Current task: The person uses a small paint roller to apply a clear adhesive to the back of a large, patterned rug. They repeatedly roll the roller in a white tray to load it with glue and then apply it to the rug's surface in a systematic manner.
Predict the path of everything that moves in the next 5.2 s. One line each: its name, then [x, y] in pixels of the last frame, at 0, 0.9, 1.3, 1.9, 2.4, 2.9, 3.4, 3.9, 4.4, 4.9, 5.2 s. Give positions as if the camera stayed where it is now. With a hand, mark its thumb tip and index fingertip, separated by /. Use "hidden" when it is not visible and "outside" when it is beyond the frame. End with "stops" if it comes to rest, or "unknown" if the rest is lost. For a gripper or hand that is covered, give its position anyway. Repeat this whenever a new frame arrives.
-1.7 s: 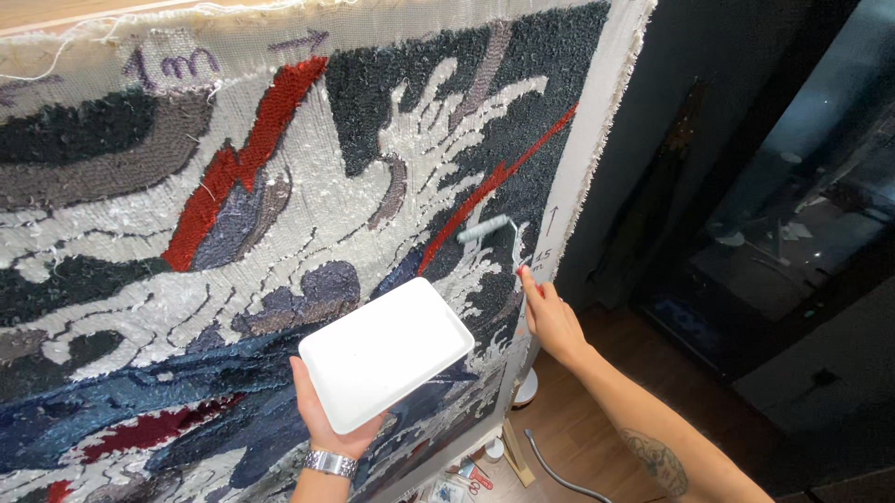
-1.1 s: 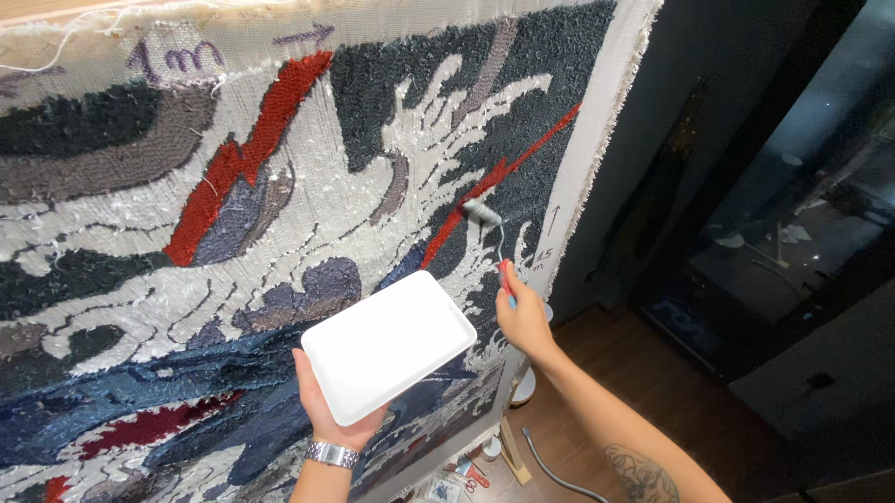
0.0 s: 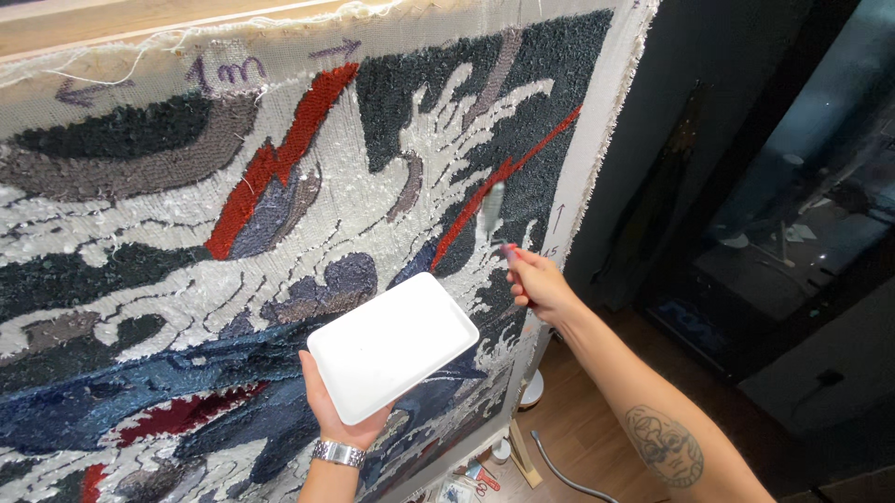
white rectangular tray: [393, 348] [384, 352] [398, 350] [393, 356] [422, 352] [443, 347] [438, 345] [434, 338] [429, 332] [427, 334] [415, 337]
small paint roller with red handle: [502, 247] [551, 235] [517, 250] [483, 273] [495, 302] [482, 332] [481, 312] [494, 319] [500, 316] [490, 263] [485, 263]
left hand: [301, 353]/[356, 319] [290, 360]/[345, 325] [306, 355]/[359, 321] [299, 367]/[356, 329] [328, 353]/[383, 326] [354, 334]/[416, 318] [348, 331]/[412, 317] [348, 326]/[402, 310] [343, 321]/[398, 304] [340, 324]/[397, 312] [330, 330]/[388, 316]
right hand: [504, 251]/[498, 254] [556, 258]/[548, 240] [524, 273]/[517, 255] [497, 292]/[483, 273] [546, 330]/[518, 306] [529, 362]/[506, 341] [520, 346]/[504, 317] [546, 337]/[512, 323] [548, 336]/[513, 328] [509, 280]/[496, 272] [505, 284]/[496, 276]

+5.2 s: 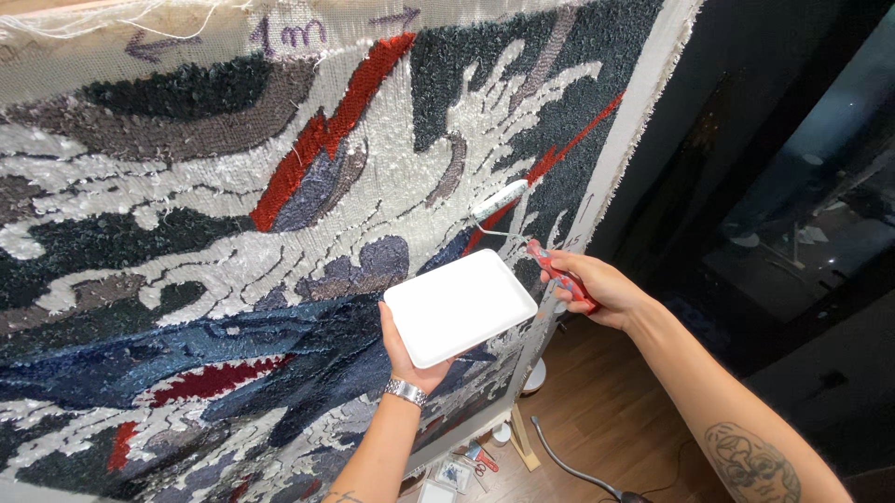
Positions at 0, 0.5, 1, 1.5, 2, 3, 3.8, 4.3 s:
white rectangular tray: [459, 307] [462, 310] [461, 313] [465, 310] [462, 313] [460, 316] [444, 321] [460, 317]
small paint roller with red handle: [529, 240] [523, 219] [519, 207] [534, 220] [514, 186] [533, 218] [528, 250] [532, 306]
left hand: [379, 295]/[432, 286] [381, 298]/[429, 285] [381, 300]/[425, 285] [383, 300]/[426, 285] [381, 307]/[433, 287] [380, 310]/[428, 288] [363, 317]/[415, 294] [379, 308]/[431, 296]
right hand: [549, 261]/[536, 254] [544, 242]/[528, 233] [545, 232]/[527, 221] [563, 249]/[542, 236] [538, 211]/[521, 207] [557, 243]/[536, 238] [548, 268]/[534, 269] [560, 328]/[548, 332]

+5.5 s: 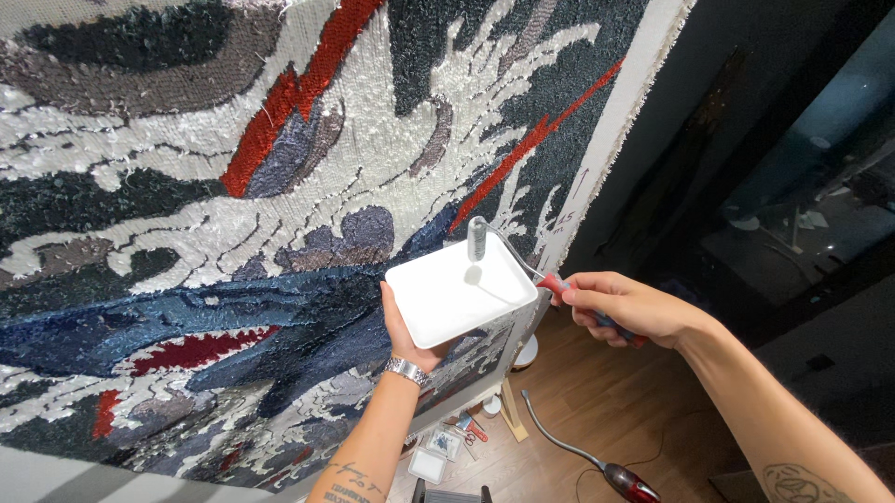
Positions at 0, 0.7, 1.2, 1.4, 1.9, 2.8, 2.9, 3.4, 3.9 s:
white rectangular tray: [460, 289] [458, 284] [454, 291] [446, 298] [422, 304] [411, 311] stops
small paint roller with red handle: [537, 274] [542, 259] [542, 252] [542, 246] [534, 238] [522, 246] [522, 247] [547, 239] [547, 223]
left hand: [382, 278]/[432, 266] [377, 271]/[425, 258] [376, 279]/[428, 270] [366, 285]/[420, 278] [343, 297]/[395, 288] [330, 303]/[381, 292] [327, 305]/[378, 292] [333, 305]/[384, 293] [332, 309]/[383, 298]
right hand: [564, 293]/[556, 311] [569, 280]/[561, 300] [565, 267]/[556, 292] [558, 257]/[551, 280] [545, 246]/[540, 268] [533, 258]/[528, 277] [533, 261]/[528, 279] [560, 251]/[554, 272] [559, 232]/[553, 254]

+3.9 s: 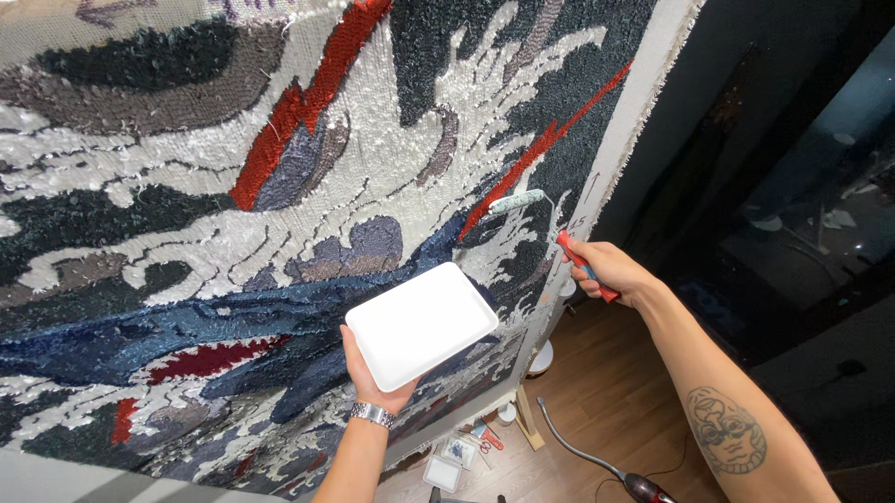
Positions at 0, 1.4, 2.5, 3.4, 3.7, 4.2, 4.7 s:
white rectangular tray: [421, 326] [413, 334] stops
small paint roller with red handle: [555, 231] [522, 262] [511, 271] [531, 256] [523, 258] [520, 274] [530, 227]
left hand: [341, 319]/[391, 307] [335, 336]/[381, 312] [327, 342]/[375, 317] stops
right hand: [568, 239]/[562, 261] [528, 270]/[527, 290] [519, 279]/[520, 301] [533, 266]/[527, 273] [524, 267]/[518, 279] [529, 292]/[520, 308] [533, 257]/[521, 264]

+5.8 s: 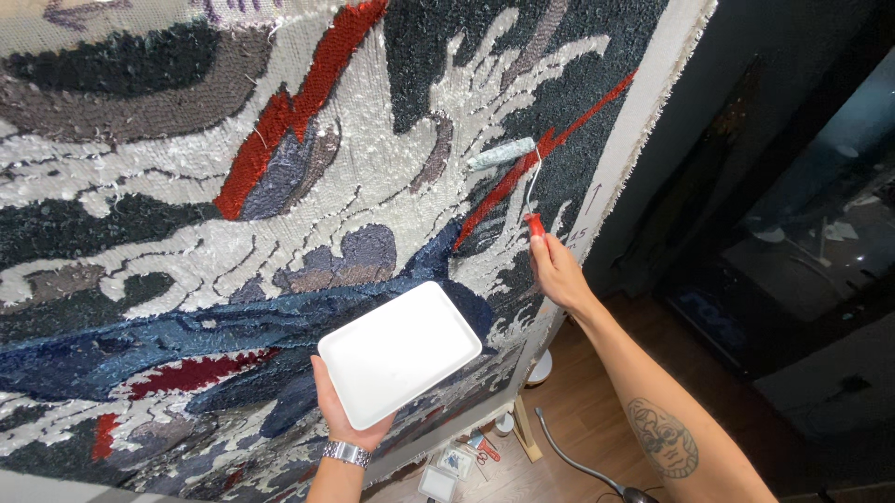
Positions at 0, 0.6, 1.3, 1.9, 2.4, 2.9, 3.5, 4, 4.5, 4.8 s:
white rectangular tray: [399, 354] [394, 358] [389, 359] [388, 359] [380, 365] [385, 358] [389, 356] [378, 355] [367, 362] [358, 363]
small paint roller with red handle: [530, 200] [506, 247] [508, 253] [532, 210] [529, 156] [526, 237] [507, 244] [526, 206] [504, 225] [517, 256]
left hand: [314, 357]/[361, 330] [306, 362]/[356, 333] [301, 364]/[352, 333] [301, 365]/[351, 334] [291, 371]/[342, 338] [296, 364]/[345, 333] [300, 359]/[350, 330] [289, 360]/[340, 329] [276, 371]/[328, 337] [267, 373]/[318, 338]
right hand: [534, 236]/[535, 262] [508, 276]/[503, 300] [511, 282]/[508, 310] [538, 244]/[539, 264] [532, 200]/[534, 219] [528, 272]/[530, 295] [510, 277]/[509, 304] [523, 240]/[511, 274] [508, 262]/[513, 277] [526, 289]/[540, 298]

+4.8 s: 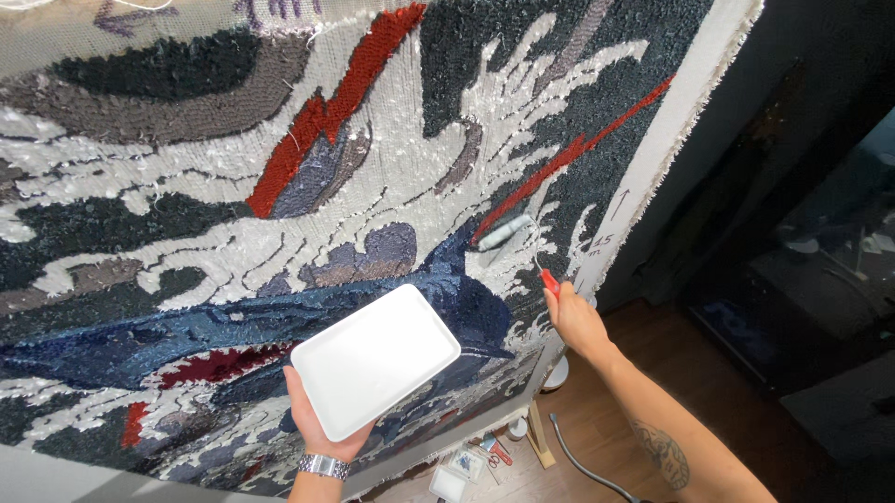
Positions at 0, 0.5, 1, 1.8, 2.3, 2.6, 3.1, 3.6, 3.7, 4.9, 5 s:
white rectangular tray: [375, 362] [385, 355] [393, 351] [397, 345] [392, 349] [394, 352] [408, 349] [417, 349] [419, 349] [409, 358] [407, 359]
small paint roller with red handle: [537, 260] [521, 242] [529, 261] [542, 225] [527, 245] [584, 191] [567, 206] [578, 209] [563, 229] [592, 212] [594, 210]
left hand: [286, 368]/[336, 335] [298, 362]/[347, 330] [309, 353]/[357, 323] [316, 343]/[363, 318] [311, 346]/[358, 323] [312, 347]/[360, 322] [324, 344]/[373, 320] [335, 341]/[385, 319] [337, 341]/[385, 319] [325, 355]/[373, 329] [322, 355]/[370, 328]
right hand: [545, 294]/[559, 304] [529, 280]/[547, 289] [534, 297]/[551, 308] [539, 252]/[529, 280] [526, 274]/[514, 301] [577, 217]/[564, 245] [561, 232]/[550, 263] [572, 240]/[561, 273] [561, 258]/[555, 287] [584, 238]/[578, 262] [588, 232]/[586, 258]

